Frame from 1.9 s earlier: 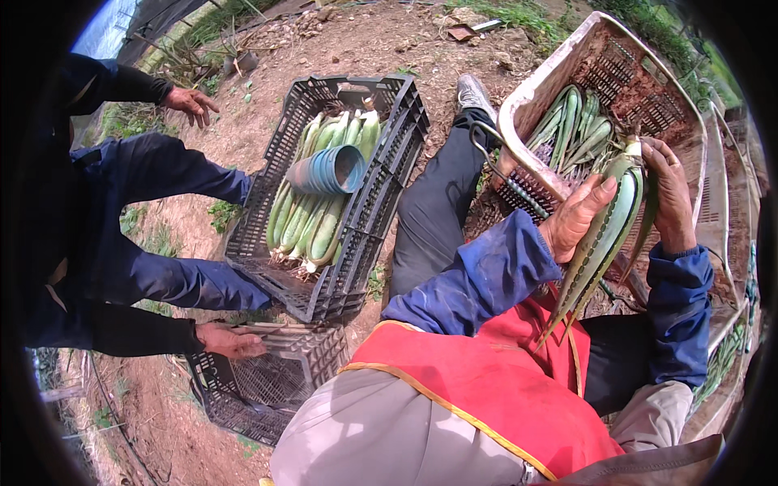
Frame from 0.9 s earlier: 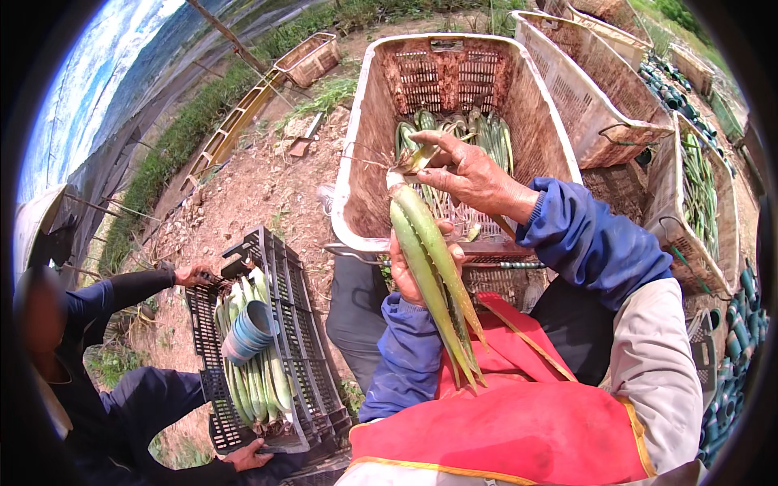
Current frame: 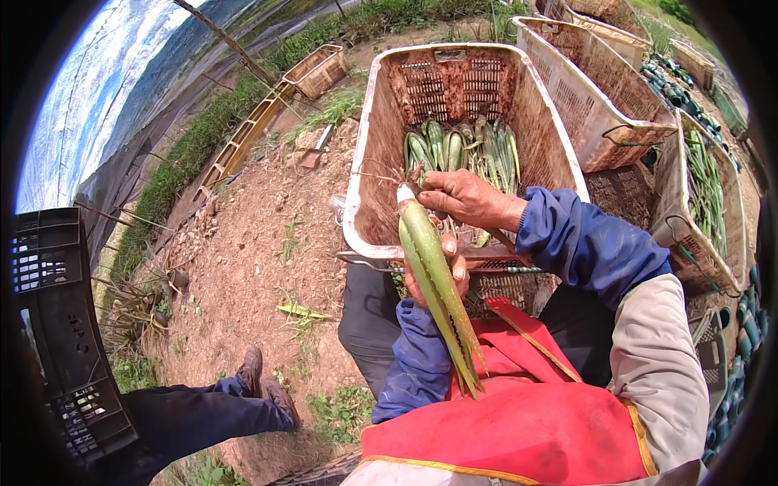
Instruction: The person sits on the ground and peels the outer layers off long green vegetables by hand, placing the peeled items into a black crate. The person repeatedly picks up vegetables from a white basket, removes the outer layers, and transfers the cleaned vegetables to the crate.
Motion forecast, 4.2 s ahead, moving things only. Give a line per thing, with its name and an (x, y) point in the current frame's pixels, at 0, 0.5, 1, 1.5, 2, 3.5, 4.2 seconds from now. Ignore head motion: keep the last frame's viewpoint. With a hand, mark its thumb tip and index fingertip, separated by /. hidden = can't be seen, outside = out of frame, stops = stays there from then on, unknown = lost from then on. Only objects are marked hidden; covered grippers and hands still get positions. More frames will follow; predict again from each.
slender green aloe plant: (432, 267) (445, 257) (463, 238) (436, 260) (453, 248) (505, 198) (472, 241)
black plastic crate with strap: (322, 475) (322, 475) (322, 475) (322, 475) (322, 475) (286, 398) (296, 381)
left hand: (399, 250)/(428, 217) (410, 233)/(453, 219) (462, 239)/(450, 204) (403, 255)/(439, 211) (466, 250)/(420, 207) (332, 395)/(318, 370) (360, 293)/(357, 251)
right hand: (421, 201)/(426, 200) (423, 182)/(424, 193) (438, 172)/(444, 178) (435, 199)/(430, 200) (432, 182)/(438, 190) (500, 99)/(491, 109) (439, 152)/(446, 170)

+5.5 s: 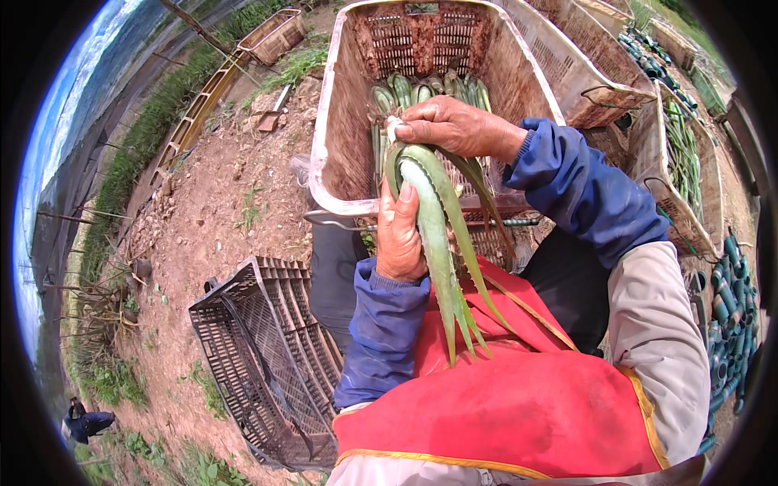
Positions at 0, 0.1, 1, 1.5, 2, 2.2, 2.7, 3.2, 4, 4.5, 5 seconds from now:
slender green aloe plant: (432, 219) (431, 218) (386, 252) (407, 235) (434, 220) (441, 225) (447, 231) (434, 232) (320, 269) (232, 373) (283, 314)
long thin aloe leaves: (479, 188) (478, 187) (484, 166) (490, 179) (485, 196) (490, 192) (492, 184) (488, 207) (477, 186) (572, 85) hidden
left hand: (407, 179)/(412, 156) (404, 180)/(410, 156) (332, 215)/(373, 185) (353, 201)/(382, 164) (437, 188)/(395, 157) (441, 189)/(400, 164) (454, 189)/(399, 165) (420, 190)/(388, 161) (268, 262)/(280, 217) (232, 357)/(220, 351) (293, 313)/(282, 305)
right hand: (395, 132)/(414, 147) (395, 132)/(413, 146) (420, 109)/(399, 107) (412, 149)/(407, 153) (398, 165)/(399, 167) (406, 183)/(405, 160) (418, 171)/(424, 158) (414, 165)/(404, 156) (413, 133)/(404, 114) (546, 3)/(531, 2) unknown

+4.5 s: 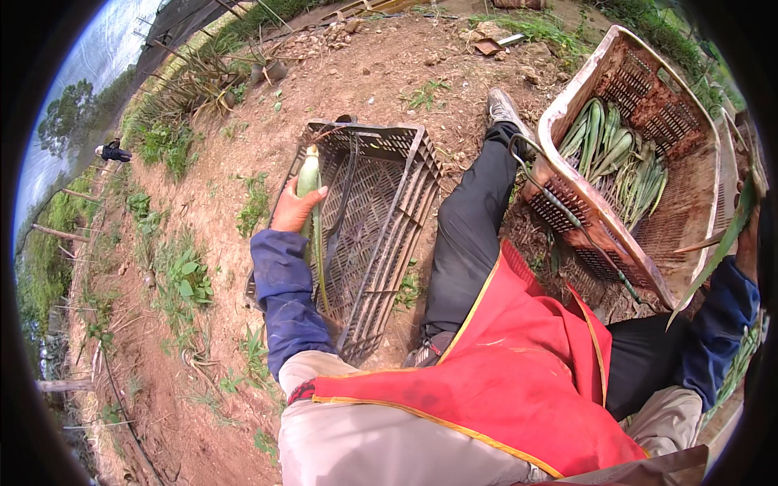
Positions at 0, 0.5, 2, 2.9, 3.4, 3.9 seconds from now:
slender green aloe plant: (311, 200) (380, 196) hidden hidden hidden hidden
thick aloe plant with long root: hidden hidden (639, 175) (631, 156) (713, 148) (610, 183)
left hand: (328, 188)/(316, 175) (391, 202)/(385, 189) (540, 274)/(537, 270) (551, 273)/(547, 260) (596, 223)/(613, 225) (594, 139)/(613, 146)

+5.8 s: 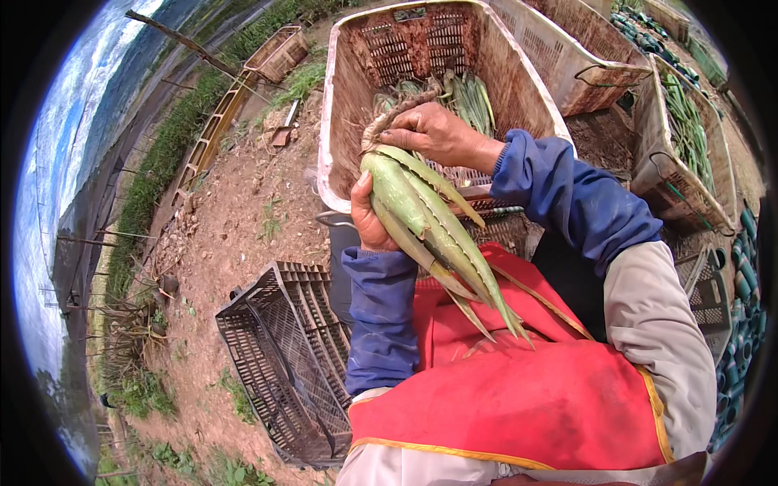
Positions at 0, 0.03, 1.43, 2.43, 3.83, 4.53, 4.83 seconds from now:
thick aloe plant with long root: (425, 221) (424, 223) (437, 227) (410, 242) (372, 240) (407, 229) (412, 228)
narrow aloe leaf: (435, 180) (434, 182) (456, 184) (463, 195) hidden hidden hidden
left hand: (357, 176)/(389, 151) (354, 178)/(385, 152) (377, 187)/(405, 167) (357, 204)/(417, 160) (350, 229)/(339, 193) (370, 223)/(367, 163) (381, 219)/(405, 170)
right hand: (383, 140)/(387, 141) (382, 141)/(386, 140) (378, 150)/(391, 158) (386, 164)/(394, 166) (629, 96)/(625, 93) (395, 159)/(373, 170) (393, 159)/(379, 165)

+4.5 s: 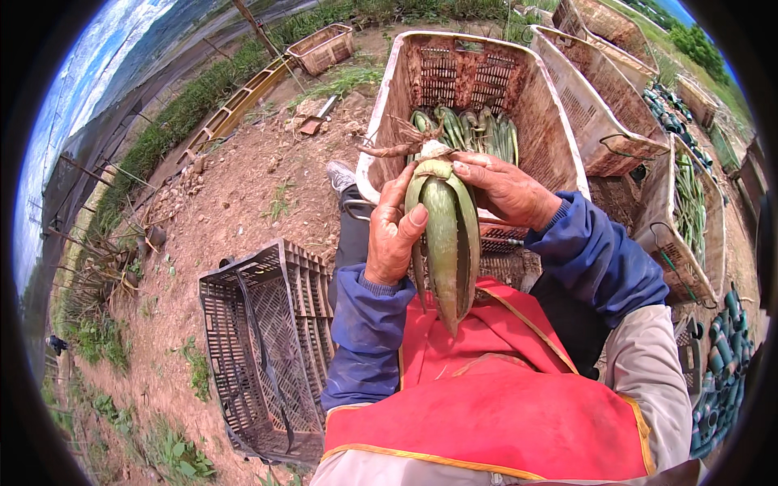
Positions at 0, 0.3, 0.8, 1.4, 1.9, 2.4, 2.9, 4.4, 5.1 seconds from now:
thick aloe plant with long root: (444, 231) (447, 232) (455, 211) (449, 181) (450, 184) (446, 210) (418, 211) (448, 221) (446, 230)
left hand: (424, 211)/(420, 162) (430, 212)/(452, 179) (480, 207)/(462, 164) (455, 203)/(438, 142) (458, 206)/(439, 152) (458, 190)/(456, 155) (370, 164)/(427, 146) (443, 183)/(444, 163) (423, 179)/(430, 165)
right hand: (456, 164)/(428, 169) (451, 164)/(431, 168) (463, 131)/(463, 143) (462, 165)/(463, 164) (461, 156)/(462, 164) (460, 134)/(455, 143) (450, 152)/(448, 163) (465, 167)/(463, 173) (451, 165)/(444, 173)

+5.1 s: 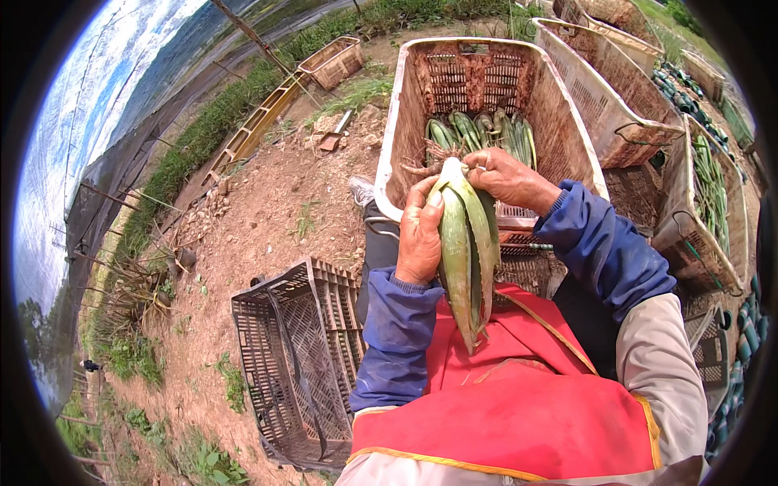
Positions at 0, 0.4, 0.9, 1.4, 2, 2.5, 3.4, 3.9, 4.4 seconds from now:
thick aloe plant with long root: (463, 243) (461, 225) (451, 240) (430, 238) (437, 202) (400, 245) (430, 255) (436, 262) (458, 255)
curved knife: hidden hidden hidden hidden hidden hidden hidden (611, 105) (421, 154)
short broad aloe leaf: (487, 213) (489, 209) (465, 197) (630, 156) hidden hidden hidden hidden hidden
left hand: (436, 196)/(443, 180) (460, 209)/(430, 173) (422, 210)/(442, 178) (361, 208)/(391, 187) (368, 175)/(397, 153) (339, 207)/(373, 180) (391, 196)/(401, 188) (389, 174)/(400, 169) (377, 160)/(411, 158)
right hand: (463, 178)/(458, 185) (457, 160)/(459, 168) (451, 164)/(449, 172) (629, 115)/(620, 109) (713, 372)/(724, 364) (662, 242)/(661, 236) (586, 266)/(589, 273) (620, 130)/(612, 131) (442, 173)/(457, 158)

